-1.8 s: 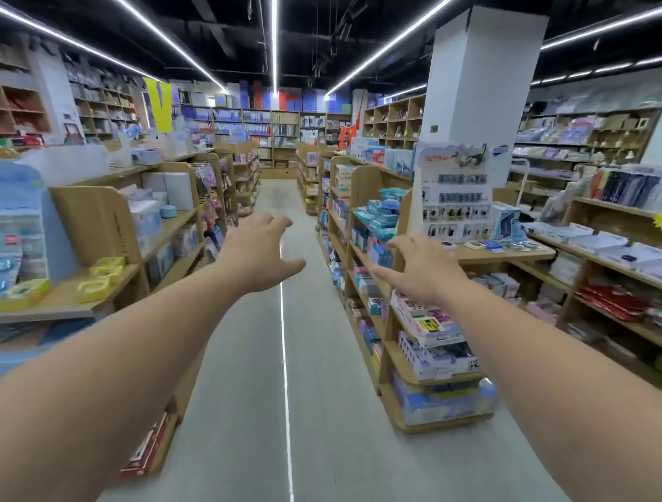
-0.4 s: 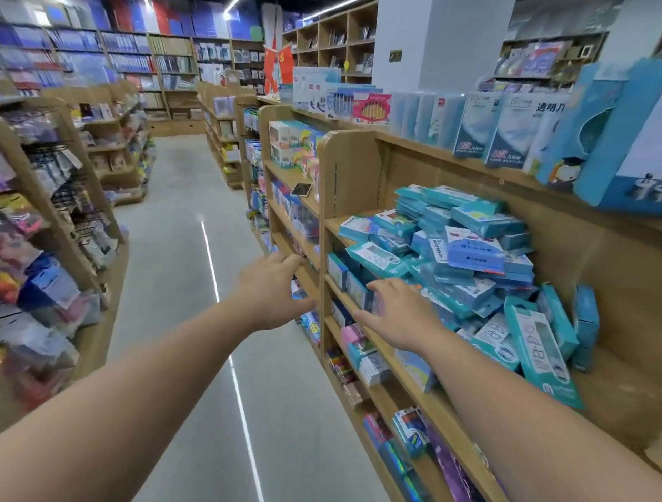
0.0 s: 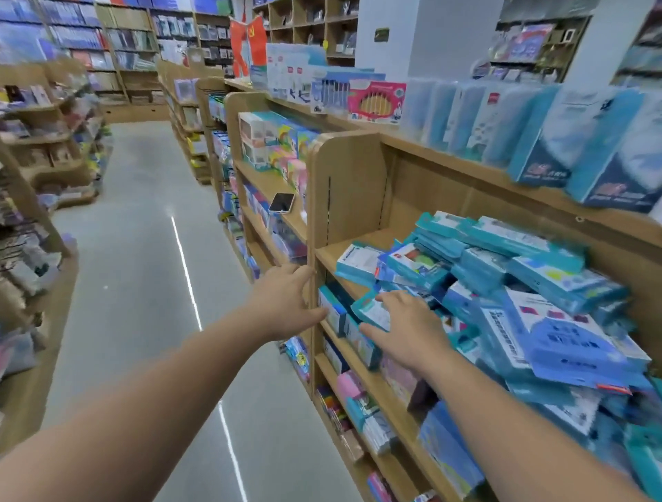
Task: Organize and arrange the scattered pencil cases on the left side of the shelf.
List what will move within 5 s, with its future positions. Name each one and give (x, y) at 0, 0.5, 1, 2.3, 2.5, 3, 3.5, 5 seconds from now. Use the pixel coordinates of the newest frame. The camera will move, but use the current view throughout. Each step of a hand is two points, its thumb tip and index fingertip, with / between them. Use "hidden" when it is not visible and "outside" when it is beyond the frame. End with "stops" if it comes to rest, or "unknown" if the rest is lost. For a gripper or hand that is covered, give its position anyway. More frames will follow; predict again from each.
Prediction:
squarish teal box with white label: (359, 263) (359, 263) (364, 259) (366, 212) (371, 214) (379, 208) (385, 205) (385, 183)
left hand: (332, 307)/(316, 270) (344, 263)/(351, 242) (353, 268)/(373, 242) (372, 216)/(373, 208) (374, 210)/(375, 206) (374, 223)/(380, 207) (382, 241)/(391, 222) (463, 242)/(483, 238)
right hand: (359, 322)/(378, 294) (355, 270)/(363, 264) (366, 268)/(380, 258) (357, 224)/(367, 219) (368, 225)/(379, 220) (393, 215)/(401, 206) (401, 210)/(410, 201) (493, 269)/(524, 276)

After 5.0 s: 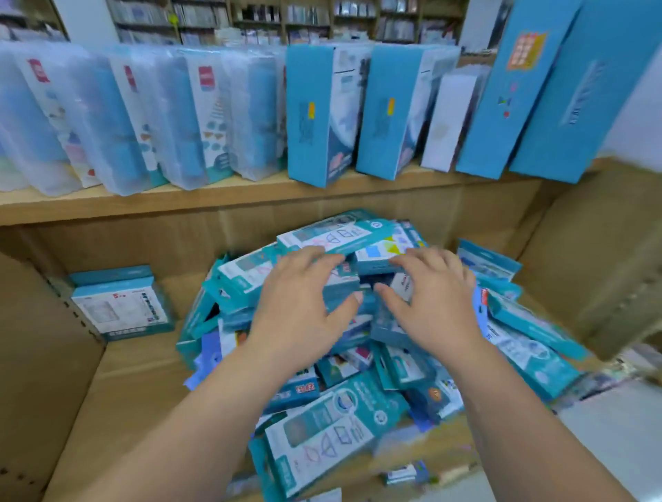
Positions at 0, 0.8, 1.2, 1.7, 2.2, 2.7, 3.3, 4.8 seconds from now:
slim teal geometry box: (533, 324) (522, 306) (566, 302) (613, 284) (624, 278) (586, 235) (557, 266) (613, 231)
blue box with colored shapes: (488, 261) (488, 261) (488, 261) (488, 261) (491, 261) (484, 243) (480, 254) (528, 296)
left hand: (357, 294)/(338, 265) (508, 307)/(479, 279) (566, 273)/(522, 248) (522, 241)/(505, 232) (511, 243)/(497, 252) (478, 212)/(486, 207) (478, 217)/(487, 214) (523, 224)/(519, 220)
right hand: (378, 288)/(390, 269) (508, 330)/(512, 302) (542, 340)/(533, 302) (553, 317)/(570, 291) (552, 310)/(584, 284) (519, 264)/(549, 239) (525, 290)/(524, 282) (526, 298)/(532, 272)

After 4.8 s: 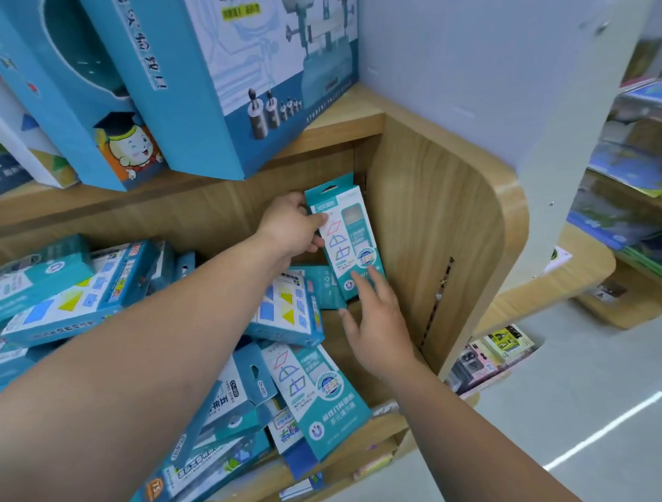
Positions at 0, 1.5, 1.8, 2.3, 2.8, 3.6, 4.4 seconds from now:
slim teal geometry box: (344, 236) (355, 248) (333, 229) (336, 197) stops
slim teal geometry box: (323, 287) (301, 252) (284, 231) (286, 260) (334, 266) (320, 242) (334, 241)
left hand: (323, 215)/(320, 209) (277, 238)/(274, 236) (248, 230)/(244, 227) (238, 261)/(248, 254) (308, 253)/(320, 242) (283, 236)/(268, 210) (312, 229)/(316, 201)
right hand: (341, 308)/(353, 271) (314, 316)/(344, 257) (316, 268)/(336, 223) (334, 254)/(333, 240) (323, 275)/(332, 243) (336, 260)/(348, 255) (346, 289)/(356, 263)

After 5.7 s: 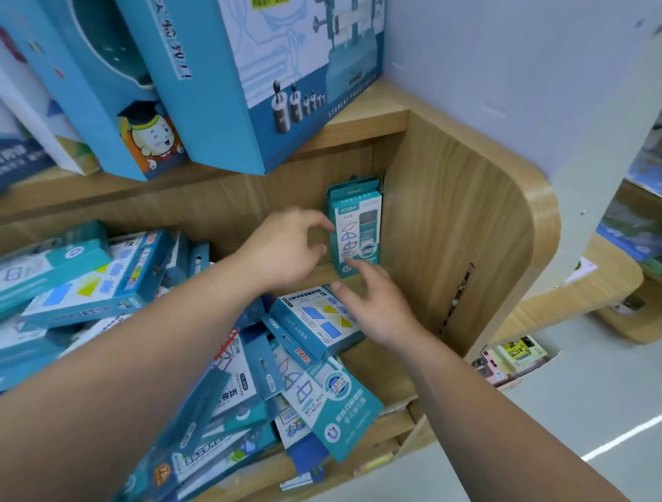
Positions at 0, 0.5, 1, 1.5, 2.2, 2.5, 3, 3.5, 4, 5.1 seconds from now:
slim teal geometry box: (326, 398) (314, 394) (330, 374) (339, 373) (316, 366) (319, 343) (357, 263) (364, 244) (362, 235) (366, 230)
left hand: (323, 245)/(333, 227) (282, 367)/(294, 348) (289, 379)/(300, 390) (329, 360)/(325, 338) (300, 357)/(298, 348) (302, 339)/(300, 313) (344, 262)/(332, 247) (350, 242)/(337, 236) (343, 234)/(334, 235) (80, 362)/(67, 353)
right hand: (333, 281)/(345, 258) (305, 454)/(325, 323) (351, 405)/(337, 318) (353, 400)/(347, 324) (318, 310)/(318, 299) (342, 293)/(324, 300) (372, 288)/(377, 246) (369, 301)/(371, 268) (356, 273)/(366, 241) (132, 341)/(130, 314)

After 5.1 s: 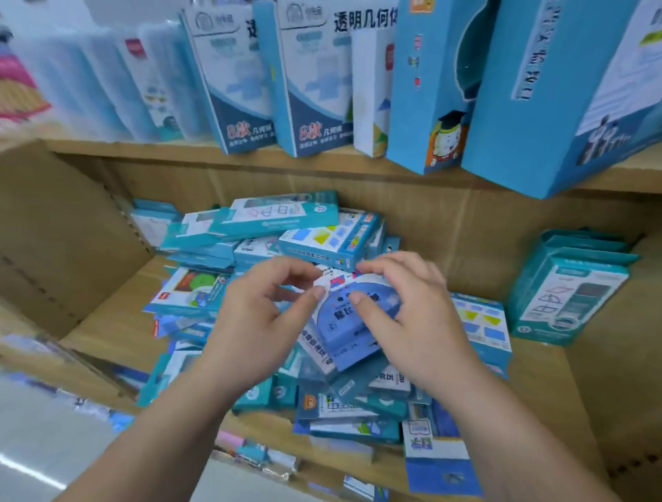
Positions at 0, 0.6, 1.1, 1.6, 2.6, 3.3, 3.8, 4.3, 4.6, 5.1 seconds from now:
slim teal geometry box: (277, 213) (277, 213) (292, 225) (262, 239) (542, 320) (564, 307) stops
slim teal geometry box: (197, 228) (197, 228) (197, 228) (197, 228) (197, 228) (197, 228) (197, 228) (245, 224) (239, 222) (179, 264)
left hand: (321, 289)/(323, 279) (197, 235)/(197, 215) (197, 237)/(210, 224) (185, 217)/(196, 209) (557, 289)/(563, 272) (569, 284)/(574, 248) (386, 243)/(389, 228) (217, 236)/(210, 208) (207, 244)/(200, 203) (136, 288)/(155, 207)
right hand: (355, 292)/(354, 271) (235, 233)/(257, 199) (252, 240)/(270, 188) (195, 262)/(240, 197) (514, 356)/(605, 330) (526, 348)/(568, 316) (395, 257)/(395, 240) (271, 253)/(286, 225) (244, 245)/(270, 222) (153, 304)/(187, 237)

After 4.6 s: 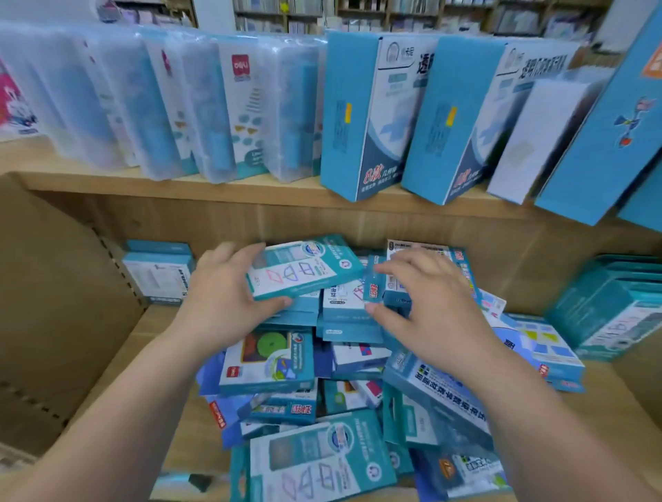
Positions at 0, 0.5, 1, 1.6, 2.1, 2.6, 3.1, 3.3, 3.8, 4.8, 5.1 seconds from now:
slim teal geometry box: (302, 266) (281, 335) (345, 434) (384, 492) outside outside outside outside outside outside outside
slim teal geometry box: (316, 459) (316, 459) (316, 459) (288, 488) outside (622, 482) outside outside (642, 347) (657, 372) outside
left hand: (291, 301)/(261, 248) (252, 381)/(267, 270) (259, 460)/(226, 441) (271, 498)/(261, 498) outside/(266, 487) (601, 389)/(614, 387) outside outside (628, 305)/(636, 303) (645, 330)/(653, 323) (649, 334)/(652, 324)
right hand: (368, 304)/(375, 271) (299, 403)/(300, 302) outside/(371, 410) outside/(402, 446) outside/(436, 489) outside (651, 413)/outside (617, 402)/outside (605, 373)/(647, 364) outside outside

